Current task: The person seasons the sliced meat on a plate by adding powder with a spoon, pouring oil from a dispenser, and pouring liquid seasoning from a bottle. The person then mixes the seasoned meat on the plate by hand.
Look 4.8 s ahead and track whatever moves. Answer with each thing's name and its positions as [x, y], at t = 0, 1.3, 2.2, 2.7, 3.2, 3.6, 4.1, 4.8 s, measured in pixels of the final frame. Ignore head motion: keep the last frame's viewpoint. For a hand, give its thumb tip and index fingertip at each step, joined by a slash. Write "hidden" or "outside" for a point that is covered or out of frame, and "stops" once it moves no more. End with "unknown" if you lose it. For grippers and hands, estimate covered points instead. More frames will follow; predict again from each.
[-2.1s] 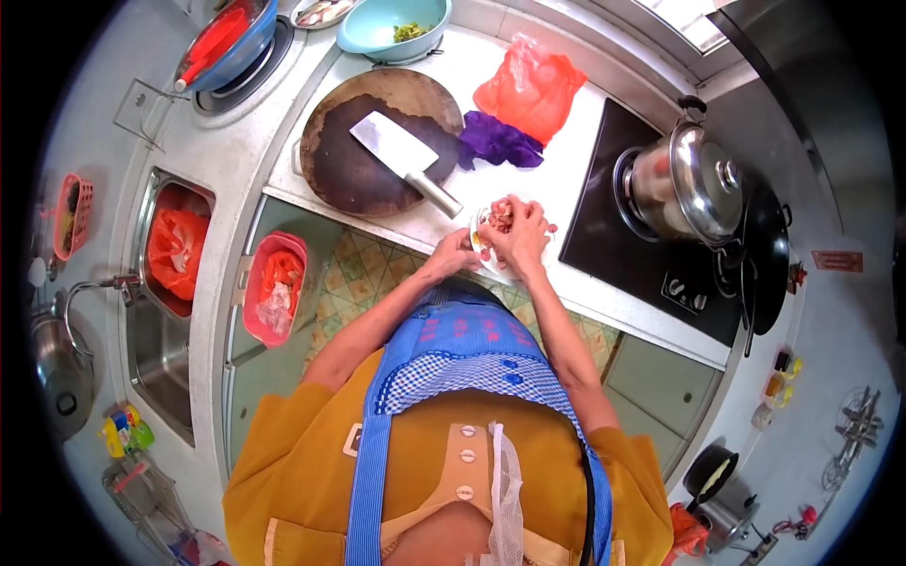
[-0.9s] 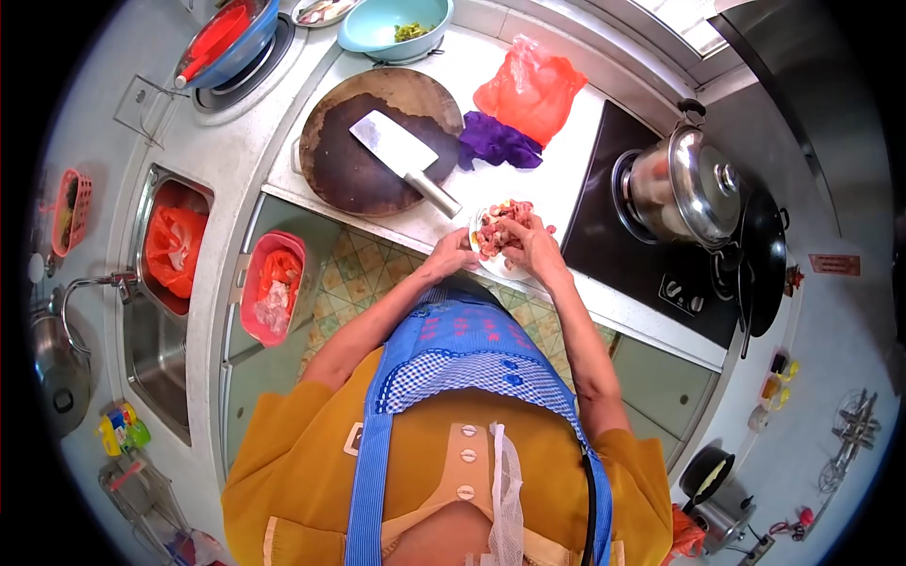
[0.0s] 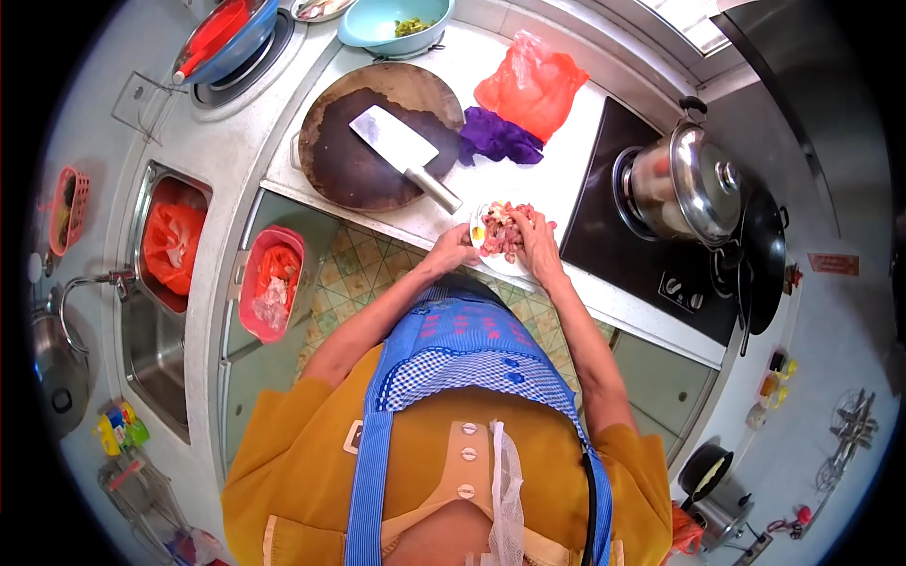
right hand: [521, 242]/[514, 210] [510, 255]/[532, 225] [514, 242]/[515, 224] [515, 253]/[512, 218] [517, 234]/[516, 212] [519, 242]/[515, 224] [518, 229]/[514, 217] [523, 227]/[523, 210]

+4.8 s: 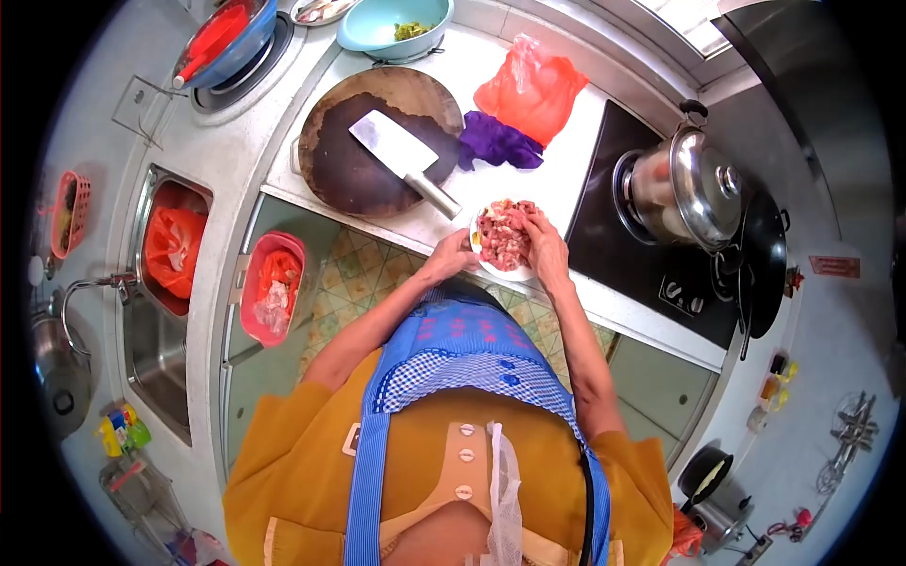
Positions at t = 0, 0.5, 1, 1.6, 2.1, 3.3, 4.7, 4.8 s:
right hand: [523, 233]/[523, 216] [524, 257]/[521, 245] [495, 220]/[497, 211] [491, 216]/[493, 211] [498, 218]/[491, 212] [510, 234]/[501, 222] [499, 256]/[491, 243] [493, 262]/[484, 250]

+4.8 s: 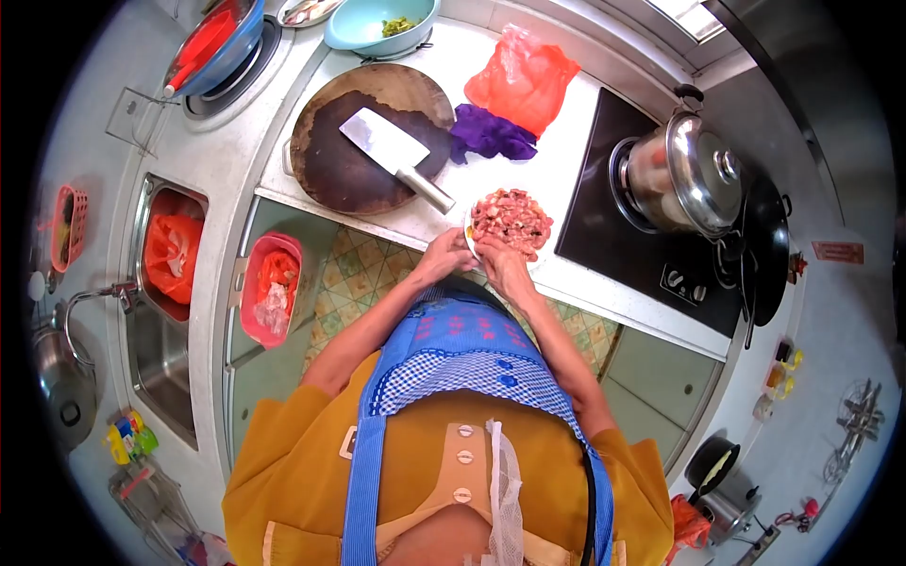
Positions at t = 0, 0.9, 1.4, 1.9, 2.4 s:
left hand: [472, 253]/[475, 236] [361, 329]/[359, 321] [364, 334]/[362, 325] [342, 339]/[340, 334] [317, 336]/[316, 329]
right hand: [488, 255]/[478, 243] [547, 236]/[536, 225] [519, 224]/[509, 205] [543, 220]/[534, 202] [515, 234]/[505, 219]

